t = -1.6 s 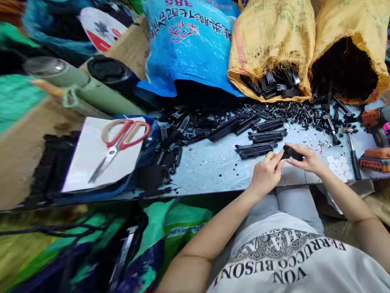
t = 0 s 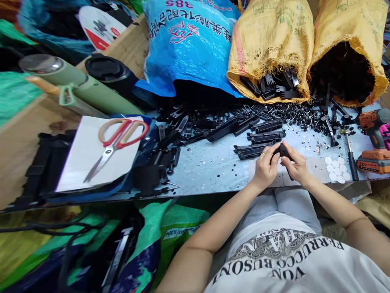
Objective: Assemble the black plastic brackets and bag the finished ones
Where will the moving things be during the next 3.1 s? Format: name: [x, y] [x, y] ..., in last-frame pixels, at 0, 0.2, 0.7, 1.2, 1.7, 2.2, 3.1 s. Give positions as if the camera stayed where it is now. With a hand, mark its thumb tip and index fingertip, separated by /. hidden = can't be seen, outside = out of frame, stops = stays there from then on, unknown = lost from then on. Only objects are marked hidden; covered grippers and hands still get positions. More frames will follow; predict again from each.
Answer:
black plastic hinged bracket: [283, 151] [278, 169] [276, 174] [281, 177] [273, 167] [272, 168] [270, 172]
black plastic bracket arm: [330, 130] [330, 130] [330, 130] [330, 130] [313, 136] [298, 174] [295, 172]
left hand: [278, 157]/[280, 147] [267, 162]/[264, 155] [265, 176]/[262, 167] [274, 181]/[281, 170] [281, 170]/[283, 162] [292, 183]/[287, 164] [289, 177]/[284, 166]
right hand: [283, 161]/[282, 142] [279, 151]/[274, 144] [274, 152]/[272, 138] [292, 130]/[296, 119] [315, 141]/[319, 139] [296, 178]/[300, 174] [298, 171]/[298, 170]

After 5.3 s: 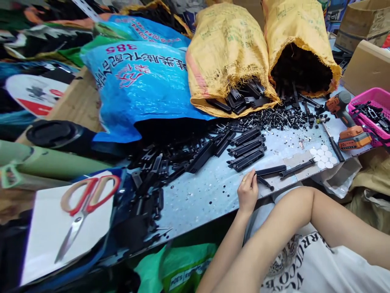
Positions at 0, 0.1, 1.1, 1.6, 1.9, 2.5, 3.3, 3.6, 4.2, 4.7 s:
black plastic hinged bracket: [269, 172] [268, 171] [269, 173] [269, 172] [268, 173] [272, 173] [306, 231] [287, 203] [256, 172] [247, 163]
left hand: [255, 176]/[257, 169] [255, 177]/[256, 170] [254, 178]/[255, 173] [254, 177]/[255, 171] [254, 177]/[256, 171] [285, 177]/[278, 163] [269, 232]/[289, 219] [271, 223]/[276, 188] [266, 176]/[264, 164] [211, 153]/[203, 145]

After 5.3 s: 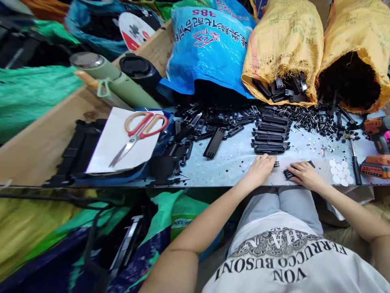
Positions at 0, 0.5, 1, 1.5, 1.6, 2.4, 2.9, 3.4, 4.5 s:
black plastic bracket channel: [299, 169] [294, 158] [290, 157] [287, 168] [283, 168] [278, 166] [274, 169] [289, 165] [291, 168]
short black plastic bracket link: [273, 164] [281, 162] hidden hidden hidden hidden hidden [284, 178] [285, 175]
black plastic bracket arm: hidden hidden hidden [341, 118] [340, 117] [304, 177] [302, 173] [308, 172] [312, 176]
left hand: [266, 165]/[273, 163] [286, 163]/[288, 152] [283, 157]/[286, 146] [282, 174]/[295, 168] [280, 171]/[292, 166] [289, 168]/[292, 162] [290, 178]/[291, 165] [304, 161]/[304, 150] [275, 165]/[274, 168]
right hand: [291, 180]/[287, 169] [290, 166]/[286, 150] [286, 164]/[286, 146] [335, 120]/[342, 115] [335, 121]/[341, 118] [307, 177]/[309, 172] [303, 177]/[306, 172] [310, 177]/[315, 173] [308, 165]/[308, 164]

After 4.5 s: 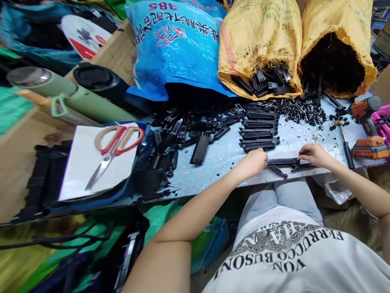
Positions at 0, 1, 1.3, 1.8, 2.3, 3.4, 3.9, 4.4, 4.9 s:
black plastic bracket channel: [283, 162] [287, 164] [287, 165] [287, 167] [283, 166] [259, 157] [260, 156] hidden hidden
orange cordless drill: [368, 128] [368, 128] [368, 128] [368, 128] [368, 128] [368, 128] [367, 126] [321, 108] [264, 86]
left hand: [265, 162]/[265, 165] [298, 171]/[294, 158] [297, 171]/[292, 160] [297, 171]/[292, 161] [284, 162]/[280, 163] [275, 159]/[265, 141] [279, 124]/[267, 114] [285, 131]/[272, 118] [286, 134]/[272, 118]
right hand: [298, 158]/[299, 157] [301, 170]/[297, 157] [302, 168]/[296, 157] [303, 168]/[295, 161] [298, 169]/[305, 162] [361, 129]/[378, 121] [348, 119]/[354, 122] unknown

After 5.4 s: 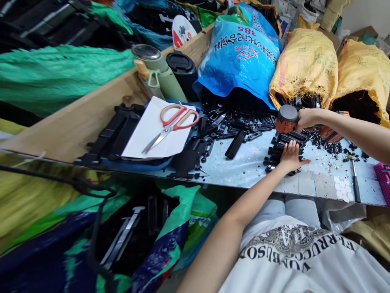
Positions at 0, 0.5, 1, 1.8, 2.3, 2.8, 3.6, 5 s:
orange cordless drill: [306, 121] [303, 134] [317, 129] [337, 123] [338, 128] [338, 135] [335, 148] [389, 171]
right hand: [297, 133]/[300, 130] [296, 143]/[297, 139] unknown

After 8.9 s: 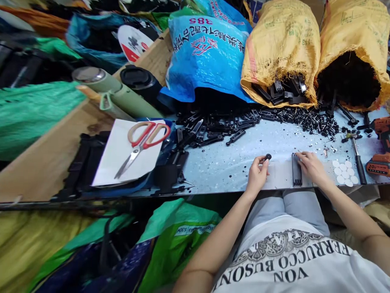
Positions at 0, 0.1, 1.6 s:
black plastic bracket channel: [297, 169] [296, 169] [288, 166]
short black plastic bracket link: [265, 159] [266, 160] [276, 161]
left hand: [269, 160]/[268, 158] [270, 161]/[269, 157] [277, 163]/[274, 152]
right hand: [296, 167]/[293, 157] [294, 163]/[299, 149] [289, 149]/[286, 139]

